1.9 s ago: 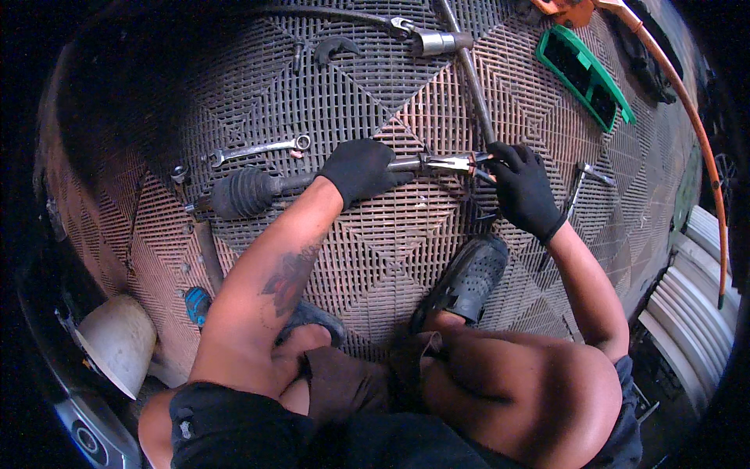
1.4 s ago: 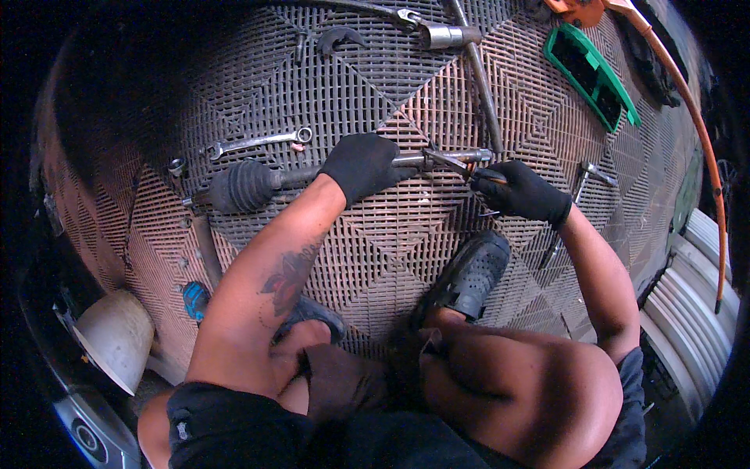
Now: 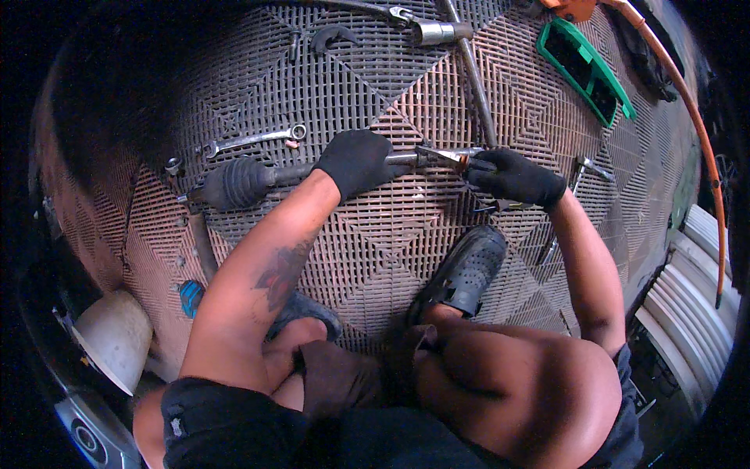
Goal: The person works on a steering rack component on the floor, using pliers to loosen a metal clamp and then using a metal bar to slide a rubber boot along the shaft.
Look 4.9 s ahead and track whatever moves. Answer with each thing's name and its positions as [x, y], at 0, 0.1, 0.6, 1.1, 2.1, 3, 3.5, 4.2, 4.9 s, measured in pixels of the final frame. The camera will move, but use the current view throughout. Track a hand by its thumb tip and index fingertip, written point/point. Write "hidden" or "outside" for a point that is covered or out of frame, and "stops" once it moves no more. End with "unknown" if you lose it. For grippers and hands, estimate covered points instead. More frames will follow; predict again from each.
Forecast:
axle shaft with black rubber boot: [307, 174] [305, 174] [307, 172] [293, 171] [339, 151] [342, 169] [345, 165] [358, 161] [358, 161]
orange-handled needle-nose pliers: [462, 161] [458, 156] [452, 168] [459, 168] [438, 184] [420, 160] [522, 195] [516, 180] [525, 155]
yellow and black screwdriver: [499, 205] [499, 205] [499, 205] [499, 205] [499, 205] [499, 205] [499, 205] [499, 205] [518, 177]
left hand: [399, 172]/[375, 162] [399, 174]/[373, 163] [398, 175]/[374, 165] [405, 176]/[378, 164] [405, 163]/[373, 160] [407, 175]/[390, 167] [404, 176]/[380, 166] [500, 225]/[508, 201] [487, 174]/[491, 162]
right hand: [471, 178]/[467, 179] [469, 166]/[473, 162] [467, 178]/[465, 165] [467, 200]/[456, 169] [447, 200]/[425, 201] [422, 177]/[424, 189] [517, 207]/[527, 187] [509, 206]/[516, 174] [497, 185]/[507, 152]

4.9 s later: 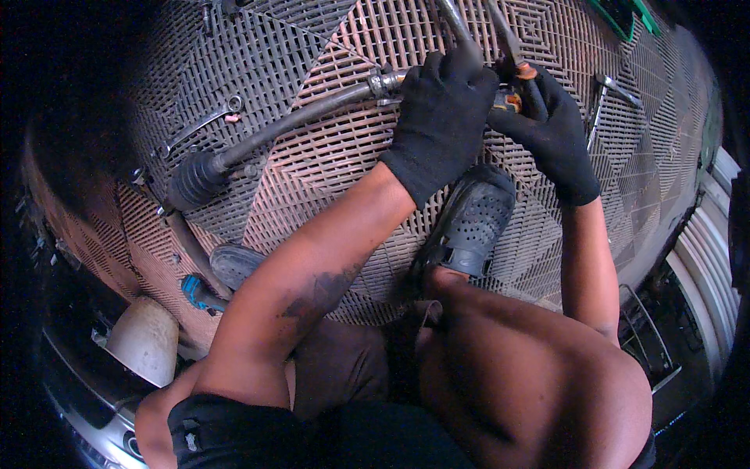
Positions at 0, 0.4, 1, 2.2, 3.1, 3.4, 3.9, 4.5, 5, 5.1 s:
orange-handled needle-nose pliers: [524, 72] [531, 62] [582, 71] [553, 78] [569, 65] [574, 67] [578, 63] [595, 51] [581, 59] [584, 61]
yellow and black screwdriver: [502, 102] [504, 86] [506, 89] [496, 70] [485, 77] [493, 78] [488, 67] [474, 66] [486, 77] [480, 74]
left hand: [477, 102]/[480, 86] [486, 86]/[487, 65] [489, 92]/[489, 63] [484, 84]/[483, 53] [472, 85]/[472, 59] [483, 92]/[481, 61] [477, 78]/[471, 47] [468, 81]/[463, 49] [479, 88]/[475, 58] [478, 86]/[475, 58]
right hand: [489, 115]/[500, 70] [492, 108]/[510, 55] [567, 85]/[566, 69] [539, 98]/[550, 70] [550, 80]/[554, 63] [554, 86]/[560, 67] [538, 87]/[554, 59] [553, 73]/[553, 67] [560, 74]/[569, 53] [562, 77]/[570, 56]

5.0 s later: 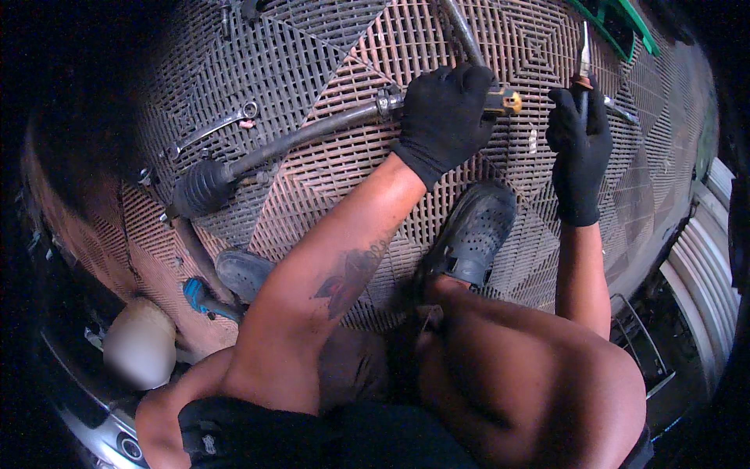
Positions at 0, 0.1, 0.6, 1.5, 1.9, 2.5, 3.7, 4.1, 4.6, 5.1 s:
axle shaft with black rubber boot: [319, 128] [319, 128] [319, 128] [319, 128] [319, 128] [319, 128] [319, 128] [319, 128] [305, 136] [295, 124]
orange-handled needle-nose pliers: [582, 81] [585, 83] [539, 124] [537, 90] [443, 161] [463, 110] [486, 32] [467, 32] [471, 114] [432, 140]
yellow and black screwdriver: [498, 102] [495, 98] [490, 108] [465, 54] [343, 54] [325, 8] [291, 46] [299, 65] [328, 71] [310, 66]
left hand: [485, 106]/[483, 78] [485, 105]/[484, 78] [482, 118]/[481, 91] [485, 69]/[458, 42] [347, 76]/[335, 56] [360, 26]/[348, 18] [316, 57]/[295, 61] [316, 65]/[293, 71] [336, 74]/[320, 77] [329, 66]/[309, 71]
right hand: [562, 96]/[571, 75] [564, 98]/[572, 78] [528, 142]/[547, 113] [518, 124]/[532, 77] [451, 201]/[433, 176] [460, 147]/[447, 124] [485, 81]/[484, 26] [467, 72]/[449, 22] [471, 143]/[473, 104] [436, 165]/[430, 151]

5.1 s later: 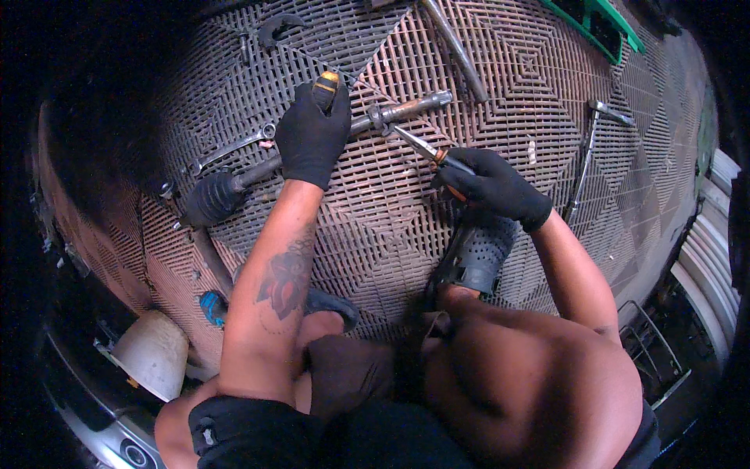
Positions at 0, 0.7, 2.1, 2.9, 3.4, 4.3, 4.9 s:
axle shaft with black rubber boot: [314, 143] [313, 145] [307, 149] [302, 156] [279, 171] [126, 216] hidden
orange-handled needle-nose pliers: [438, 157] [417, 170] [445, 178] [436, 175] stops
yellow and black screwdriver: [326, 90] [329, 87] [373, 203] hidden hidden hidden hidden
long metal breaker bar: hidden hidden outside outside [237, 14] hidden hidden
left hand: [343, 91]/[325, 95] [345, 89]/[332, 92] [371, 200]/[347, 194] [237, 159]/[259, 154] [243, 171]/[266, 151] [91, 214]/[107, 201] unknown
right hand: [443, 179]/[437, 167] [429, 178]/[419, 185] [452, 203]/[448, 184] outside [303, 15]/[322, 2] [594, 132]/[576, 74] [617, 167]/[625, 109]

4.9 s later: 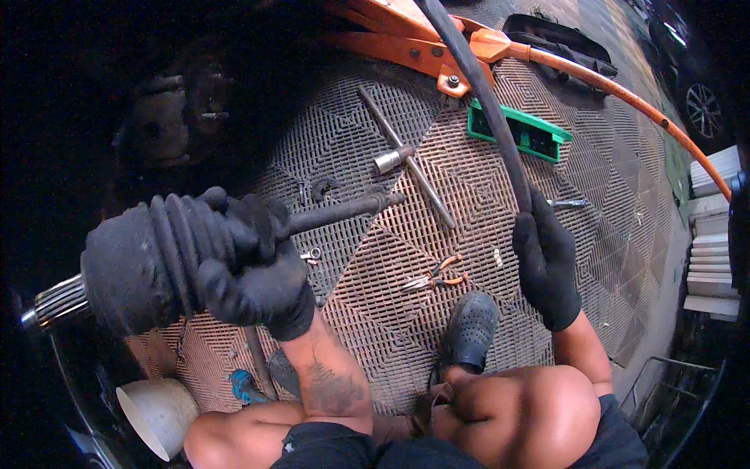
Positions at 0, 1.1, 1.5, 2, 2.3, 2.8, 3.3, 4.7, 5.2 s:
axle shaft with black rubber boot: [287, 224] [246, 253] [258, 248] [277, 219] [282, 197] [299, 160] [308, 176] [309, 186] [307, 195]
long metal breaker bar: [490, 108] [392, 200] [397, 192] [371, 218] [372, 211] [364, 147] [375, 156] [382, 196] [371, 177]
left hand: [199, 274]/[209, 185] [139, 288]/[159, 230] [153, 278]/[160, 250] [248, 207]/[235, 201] [259, 181]/[256, 172] [268, 120]/[280, 128] [266, 146]/[279, 169] [273, 169]/[254, 144] [274, 171]/[260, 153]
right hand: [510, 229]/[510, 196] [442, 270]/[440, 226] [435, 266]/[437, 223] [407, 272]/[405, 245] [406, 259]/[400, 234] [408, 219]/[401, 182] [408, 240]/[401, 199] [413, 248]/[405, 209] [414, 233]/[404, 194]

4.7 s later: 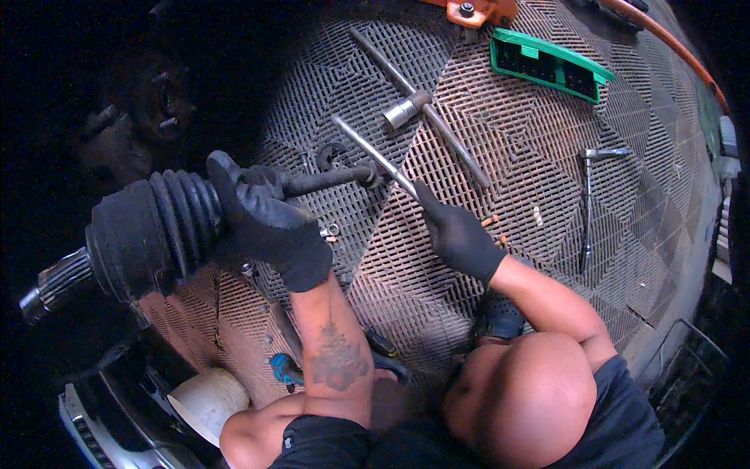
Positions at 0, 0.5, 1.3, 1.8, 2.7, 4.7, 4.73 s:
axle shaft with black rubber boot: [291, 186] [291, 196] [274, 183] [326, 171] [301, 187] [314, 168] [314, 172]
long metal breaker bar: [387, 166] [368, 149] [405, 144] [407, 141] [368, 137] [398, 159] [401, 165]
left hand: [242, 179]/[213, 154] [243, 181]/[225, 159] [238, 174]/[251, 158] [260, 124]/[279, 159] [245, 163]/[239, 149] [260, 135]/[256, 113] [260, 133]/[257, 111]
right hand: [431, 221]/[417, 178] [430, 206]/[413, 162] [439, 200]/[435, 162] [433, 197]/[429, 158] [420, 202]/[410, 155] [441, 215]/[423, 177] [444, 212]/[427, 176]

